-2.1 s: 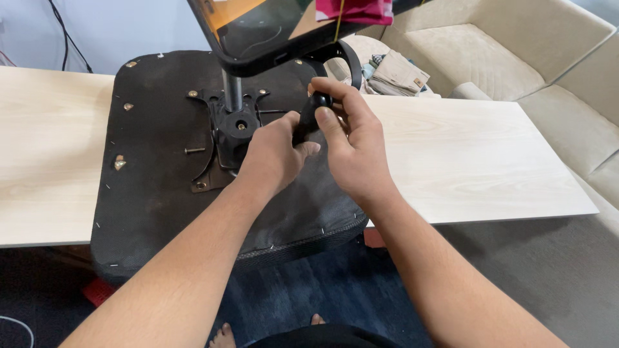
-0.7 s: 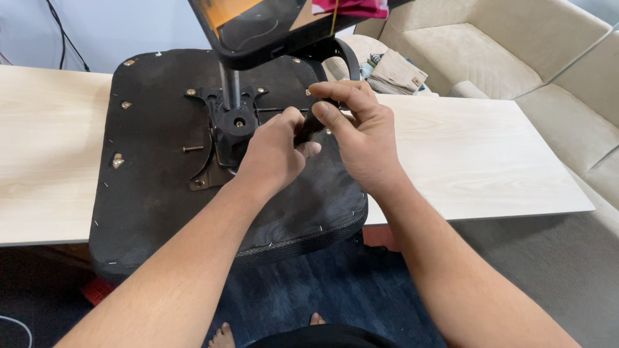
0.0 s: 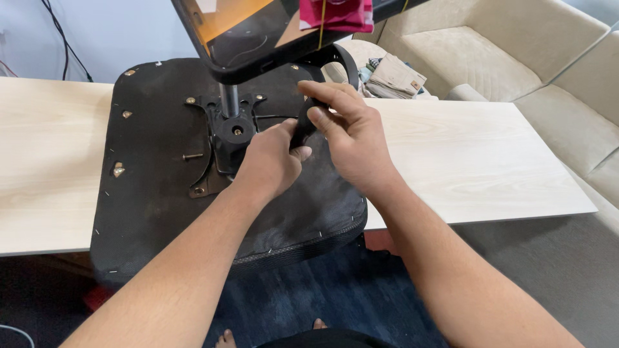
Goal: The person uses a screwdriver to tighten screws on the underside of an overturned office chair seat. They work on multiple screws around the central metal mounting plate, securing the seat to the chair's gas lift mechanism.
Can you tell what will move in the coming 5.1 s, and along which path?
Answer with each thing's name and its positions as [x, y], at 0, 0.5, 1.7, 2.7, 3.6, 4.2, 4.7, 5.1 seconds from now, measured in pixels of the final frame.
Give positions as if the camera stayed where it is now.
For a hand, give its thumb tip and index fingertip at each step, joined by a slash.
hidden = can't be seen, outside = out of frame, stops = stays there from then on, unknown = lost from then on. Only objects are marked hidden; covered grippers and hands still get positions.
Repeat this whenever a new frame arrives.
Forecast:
right hand: [314, 113]/[302, 86] [310, 111]/[306, 84] [318, 105]/[311, 78] [301, 116]/[290, 81] [313, 116]/[306, 81] [311, 119]/[306, 79] [304, 121]/[301, 81] [309, 118]/[304, 82]

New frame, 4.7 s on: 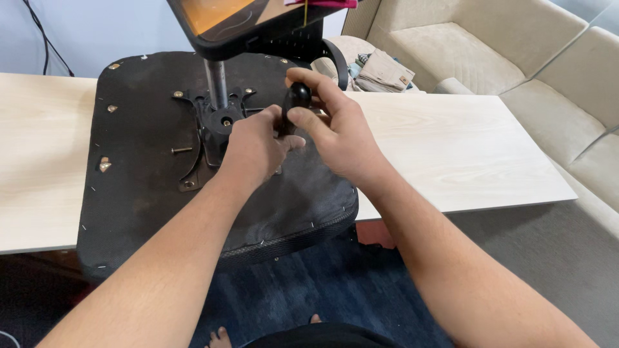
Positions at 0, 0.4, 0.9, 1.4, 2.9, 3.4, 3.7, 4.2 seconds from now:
right hand: [292, 114]/[289, 73] [297, 110]/[292, 74] [301, 106]/[301, 71] [300, 104]/[294, 68] [295, 109]/[285, 72] [300, 110]/[289, 73] [290, 116]/[290, 83] [293, 108]/[289, 81]

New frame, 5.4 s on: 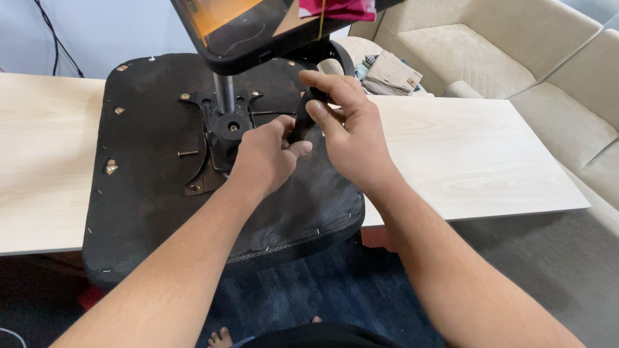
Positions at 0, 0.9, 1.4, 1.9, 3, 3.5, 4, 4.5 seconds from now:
right hand: [309, 105]/[302, 75] [299, 114]/[295, 85] [300, 115]/[296, 84] [308, 110]/[301, 78] [301, 115]/[288, 87] [303, 116]/[293, 81] [311, 109]/[305, 78] [305, 109]/[297, 82]

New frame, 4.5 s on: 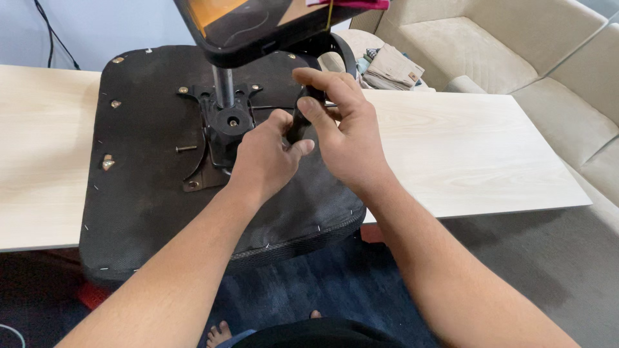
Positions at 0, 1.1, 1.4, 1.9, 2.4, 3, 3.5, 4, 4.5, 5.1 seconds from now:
left hand: [312, 143]/[295, 135] [305, 137]/[296, 128] [308, 141]/[290, 135] [304, 144]/[295, 148] [284, 172]/[288, 158] [283, 173]/[287, 166] [294, 171]/[282, 166] [286, 176]/[284, 168] stops
right hand: [305, 104]/[297, 75] [296, 110]/[293, 81] [294, 111]/[301, 80] [294, 107]/[295, 73] [301, 91]/[299, 66] [299, 95]/[297, 63] [303, 100]/[304, 68] [298, 103]/[300, 68] [295, 104]/[298, 71] [292, 107]/[299, 78]

